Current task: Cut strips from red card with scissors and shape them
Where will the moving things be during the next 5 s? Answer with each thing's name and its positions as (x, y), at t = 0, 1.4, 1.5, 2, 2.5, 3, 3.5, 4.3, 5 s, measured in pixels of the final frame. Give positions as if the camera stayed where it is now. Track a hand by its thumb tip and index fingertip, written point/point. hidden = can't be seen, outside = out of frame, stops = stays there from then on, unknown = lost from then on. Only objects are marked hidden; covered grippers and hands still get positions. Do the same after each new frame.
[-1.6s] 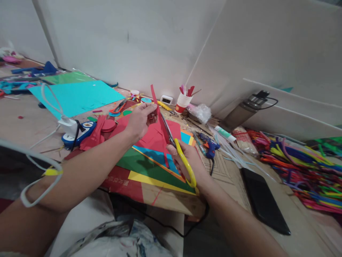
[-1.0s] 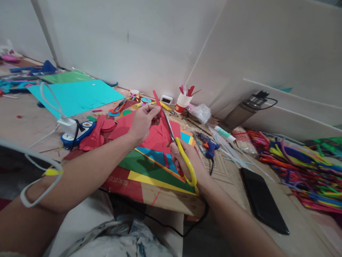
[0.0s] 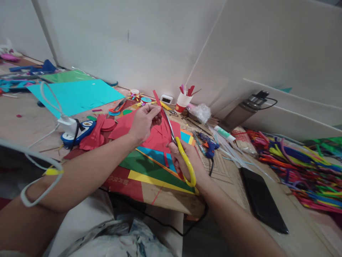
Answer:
yellow and red handled scissors: (175, 142) (176, 142) (178, 141) (188, 135) (198, 130) (186, 135) (189, 134) stops
narrow red card strip: (162, 112) (163, 112) (162, 112) (160, 116) (156, 112) (162, 122) (166, 122) (162, 115) (165, 125)
left hand: (163, 105)/(158, 113) (163, 106)/(158, 112) (162, 106)/(158, 112) (159, 104)/(156, 108) (156, 107)/(154, 110) (161, 109)/(158, 112) (170, 113)/(169, 118) (159, 98)/(164, 106) (165, 116)/(170, 119)
right hand: (168, 144)/(174, 154) (167, 144)/(173, 152) (170, 141)/(174, 151) (176, 138)/(177, 133) (181, 133)/(187, 127) (170, 141)/(176, 133) (172, 140)/(177, 132) stops

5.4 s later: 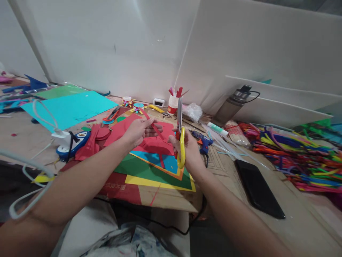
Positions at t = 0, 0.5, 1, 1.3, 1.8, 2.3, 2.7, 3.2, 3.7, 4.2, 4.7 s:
yellow and red handled scissors: (180, 133) (178, 134) (175, 137) (174, 137) (170, 142) (170, 152) stops
narrow red card strip: (155, 128) (159, 129) (144, 121) (151, 127) (150, 126) (153, 128) (154, 131) (154, 135) (150, 132) (149, 132) (148, 134)
left hand: (153, 118)/(157, 122) (160, 124)/(165, 127) (147, 117)/(150, 115) (150, 120)/(152, 120) (151, 120)/(152, 121) (152, 121)/(153, 123) (154, 124)/(154, 126) (156, 126)/(155, 128) (151, 123)/(149, 125) (149, 122)/(145, 124) (147, 122)/(143, 123)
right hand: (168, 137)/(172, 130) (165, 141)/(169, 133) (170, 143)/(172, 138) (171, 143)/(173, 137) (167, 148)/(171, 146) (168, 161)/(165, 157) (165, 153)/(164, 152) (166, 151)/(166, 150) (159, 151)/(164, 148) (158, 143)/(160, 145) (153, 136)/(153, 137)

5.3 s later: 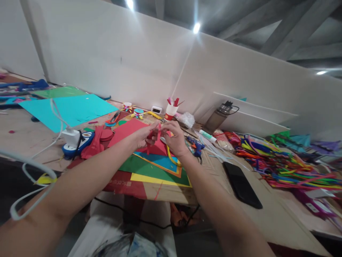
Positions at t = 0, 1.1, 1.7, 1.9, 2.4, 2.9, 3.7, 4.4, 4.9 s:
narrow red card strip: (150, 138) (135, 116) (145, 122) (150, 125) (160, 124) (166, 128) (168, 128) (135, 111) (97, 141)
narrow red card strip: (159, 133) (148, 122) (154, 124) (158, 127) (170, 126) (169, 127) (169, 127) (136, 111) (101, 142)
left hand: (160, 122)/(159, 130) (150, 113)/(149, 115) (159, 121)/(159, 123) (164, 128)/(164, 131) (172, 136)/(168, 141) (174, 140)/(166, 148) (174, 138)/(162, 147) (176, 183)/(174, 181) unknown
right hand: (161, 130)/(160, 132) (152, 143)/(153, 145) (157, 133)/(155, 135) (165, 125)/(162, 128) (166, 126)/(167, 129) (166, 128)/(167, 129) (167, 126)/(166, 128) (129, 99)/(134, 103) (92, 132)/(101, 134)

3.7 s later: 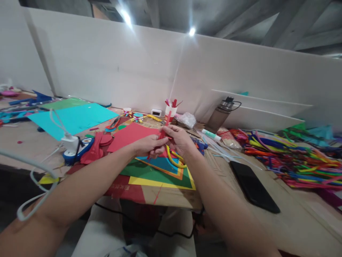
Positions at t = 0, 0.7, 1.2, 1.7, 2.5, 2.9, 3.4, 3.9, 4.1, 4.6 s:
narrow red card strip: (166, 128) (131, 113) (99, 146) (99, 153) hidden hidden hidden hidden hidden hidden
narrow red card strip: (167, 127) (132, 113) (102, 147) (102, 155) hidden hidden hidden hidden hidden hidden
wider red card strip: hidden hidden hidden hidden (147, 141) (147, 127) (173, 130) (165, 132) (168, 132) (159, 135)
left hand: (171, 138)/(161, 148) (177, 186)/(176, 184) unknown
right hand: (163, 126)/(164, 129) (125, 103)/(130, 107) (94, 137)/(102, 139) (124, 121)/(126, 124) (153, 142)/(151, 142) (148, 117)/(149, 120) (182, 118)/(184, 122) (172, 123)/(172, 127) (178, 119)/(175, 121) (171, 134)/(170, 116)

